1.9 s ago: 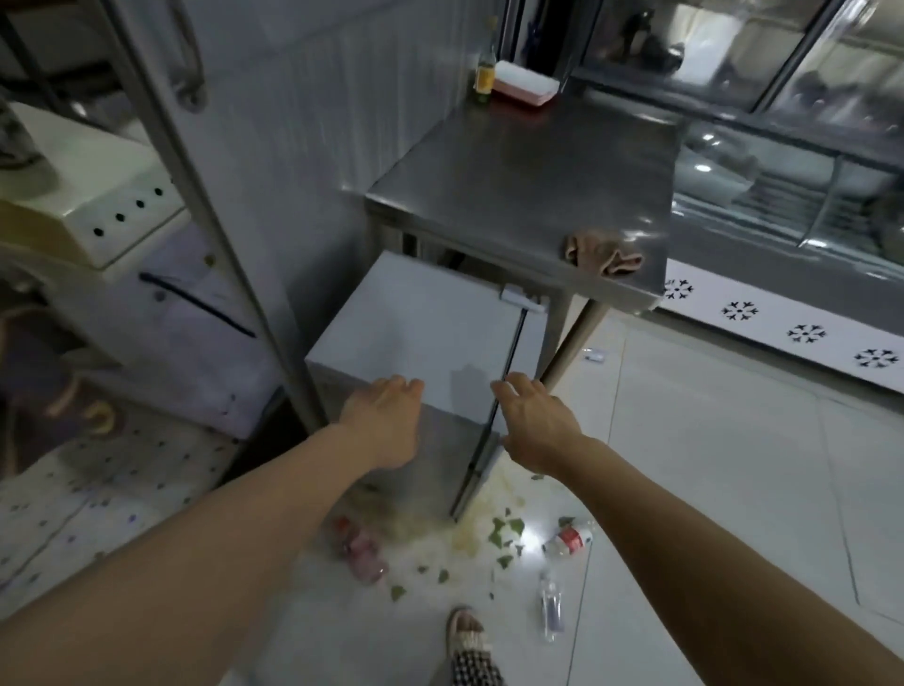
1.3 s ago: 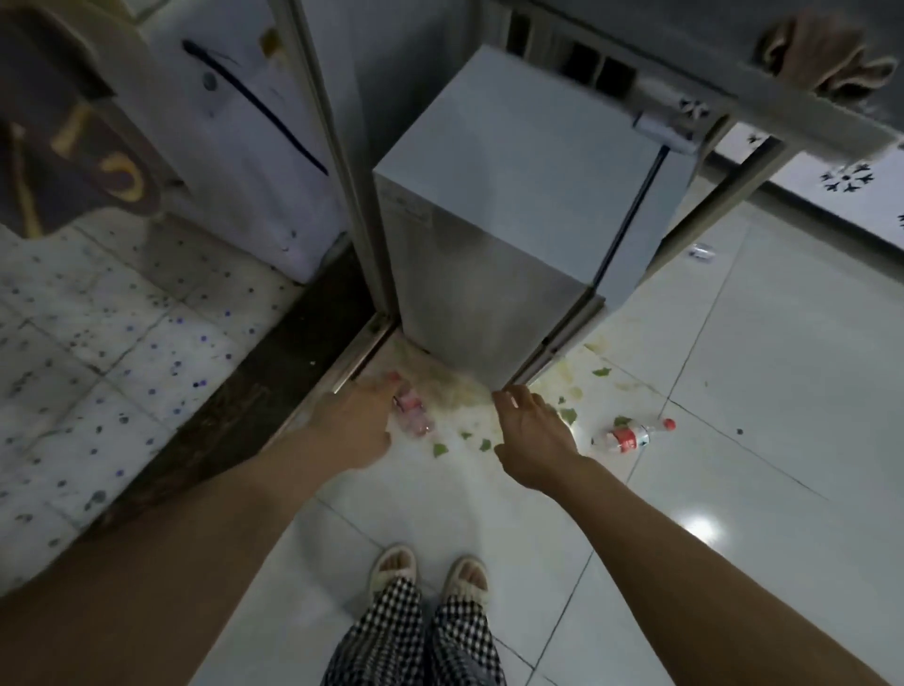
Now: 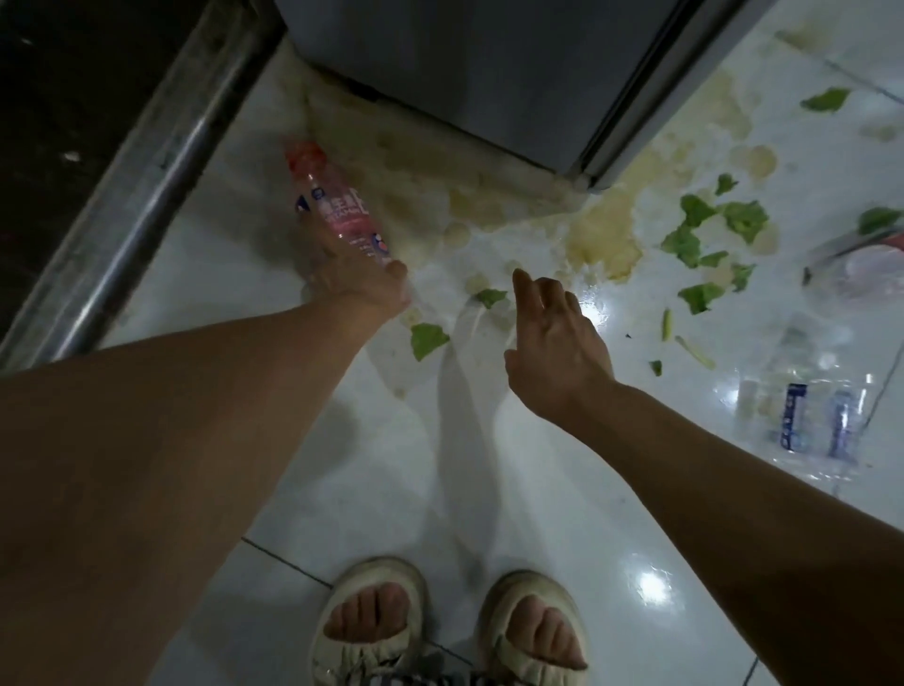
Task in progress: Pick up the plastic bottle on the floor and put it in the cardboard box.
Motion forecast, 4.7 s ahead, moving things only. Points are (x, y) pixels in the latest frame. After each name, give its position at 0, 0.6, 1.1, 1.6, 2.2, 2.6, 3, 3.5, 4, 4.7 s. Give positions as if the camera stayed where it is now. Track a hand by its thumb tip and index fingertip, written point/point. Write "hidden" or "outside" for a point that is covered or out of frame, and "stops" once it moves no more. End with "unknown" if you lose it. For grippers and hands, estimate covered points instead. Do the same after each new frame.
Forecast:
pink-labeled plastic bottle: (343, 216) (687, 320) (786, 317) (884, 243) (872, 179) outside (874, 209) stops
small clear bottle with white cap and blue label: (805, 420) (805, 420) (814, 401) outside outside stops
left hand: (394, 266)/(303, 214) (670, 421)/(650, 291) (771, 390)/(777, 288) (892, 325)/(896, 208) (883, 226)/(903, 139) outside outside unknown
right hand: (512, 345)/(519, 259) (812, 500)/(872, 418) (814, 441)/(894, 424) outside outside outside outside unknown

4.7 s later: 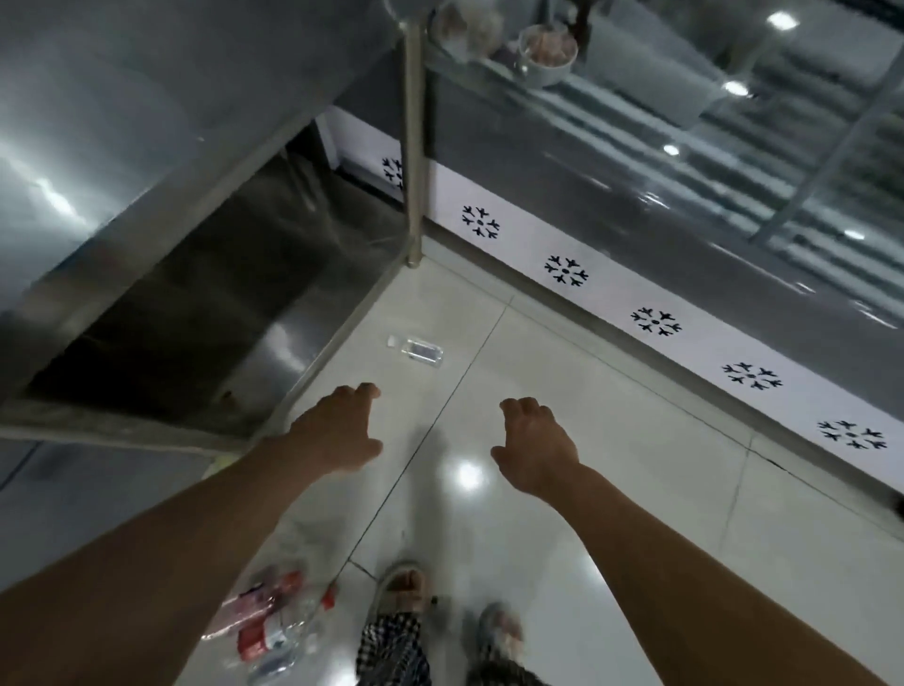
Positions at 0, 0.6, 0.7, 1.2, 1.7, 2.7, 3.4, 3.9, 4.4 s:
small clear bottle with white cap and blue label: (280, 662) (280, 662) (280, 662) (280, 662) (280, 662) (280, 662) (280, 662) (270, 670) outside
small clear bottle with white cap and blue label: (418, 349) (418, 349) (418, 349) (417, 349) (412, 366) (306, 542) (299, 568) (297, 563) (255, 602)
left hand: (378, 440)/(377, 386) (419, 399)/(391, 374) (416, 404)/(390, 383) (392, 424)/(370, 412) (379, 456)/(356, 446) (308, 667)/(274, 675) (313, 644)/(297, 673) (304, 648)/(299, 671) outside
right hand: (493, 442)/(505, 402) (473, 354)/(466, 334) (467, 359)/(461, 340) (431, 364)/(426, 339) (426, 381)/(422, 356) (326, 561)/(302, 527) (317, 586)/(293, 558) (317, 580)/(291, 555) (277, 623)/(241, 589)

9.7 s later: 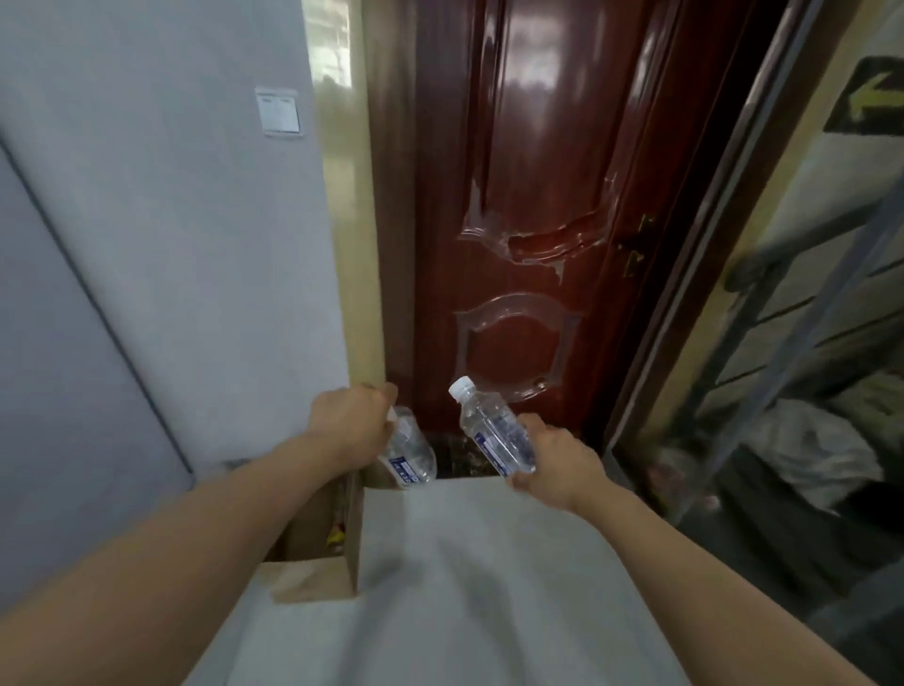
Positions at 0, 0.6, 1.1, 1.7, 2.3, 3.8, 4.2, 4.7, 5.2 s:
small clear bottle with white cap and blue label: (407, 450) (360, 374) (320, 386) (312, 445) (317, 490) (300, 561) (300, 561) (300, 561) hidden
small clear bottle with white cap and blue label: (496, 430) (426, 323) (353, 321) (321, 372) (318, 434) (318, 523) (318, 523) (318, 523) hidden
left hand: (389, 413)/(387, 397) (347, 333)/(336, 326) (301, 344)/(289, 342) (287, 410)/(277, 414) (294, 480)/(289, 482) (282, 479)/(265, 488) (258, 441)/(237, 446) (216, 424)/(185, 432) (95, 573)/(19, 612)
right hand: (506, 474)/(518, 423) (442, 351)/(441, 318) (375, 334)/(358, 312) (343, 376)/(327, 362) (333, 435)/(322, 426) (310, 454)/(294, 453) (290, 409)/(271, 410) (247, 382)/(210, 385) (150, 454)/(78, 451)

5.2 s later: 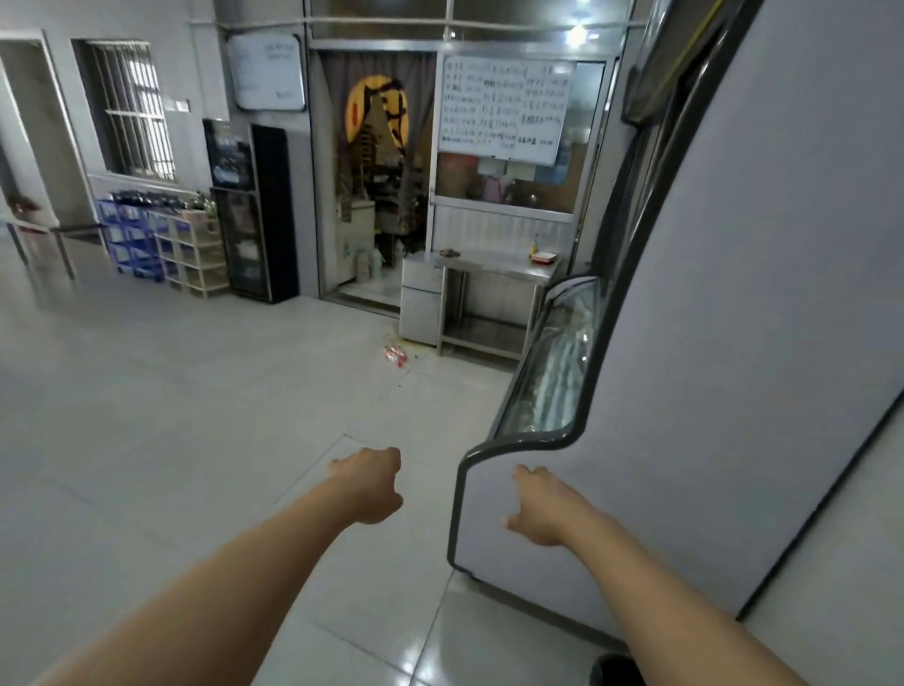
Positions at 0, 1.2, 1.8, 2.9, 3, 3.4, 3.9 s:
left hand: (398, 487)/(393, 461) (277, 294)/(277, 283) (310, 243)/(313, 236) (364, 237)/(366, 234) (366, 239)/(368, 236) (374, 245)/(376, 244) (381, 258)/(383, 259)
right hand: (502, 514)/(514, 471) (338, 305)/(349, 291) (356, 256)/(367, 247) (392, 240)/(400, 236) (393, 241)/(400, 237) (400, 248)/(407, 246) (403, 262)/(409, 262)

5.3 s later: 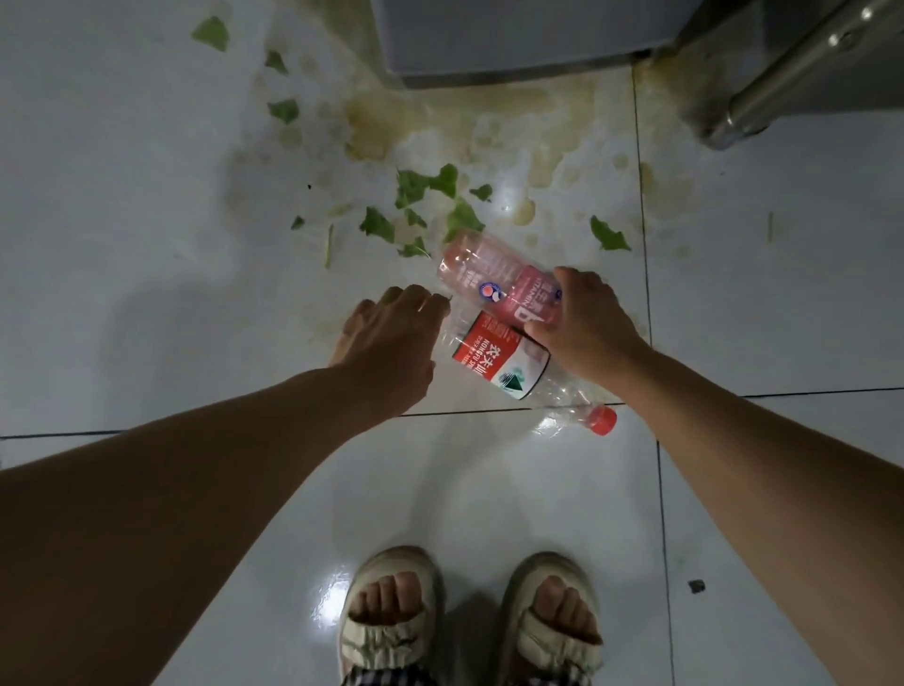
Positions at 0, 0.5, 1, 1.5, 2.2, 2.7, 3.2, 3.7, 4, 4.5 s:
pink-labeled plastic bottle: (511, 286) (568, 281) (623, 315) (848, 245) hidden hidden hidden hidden hidden hidden
red-capped water bottle with red and white label: (511, 362) (518, 365) (506, 383) (477, 292) hidden hidden hidden hidden hidden hidden
left hand: (435, 349)/(446, 291) (477, 376)/(496, 310) (482, 380)/(509, 334) (442, 344)/(451, 174) unknown
right hand: (523, 321)/(552, 275) (578, 319)/(617, 274) (622, 359)/(669, 320) outside unknown

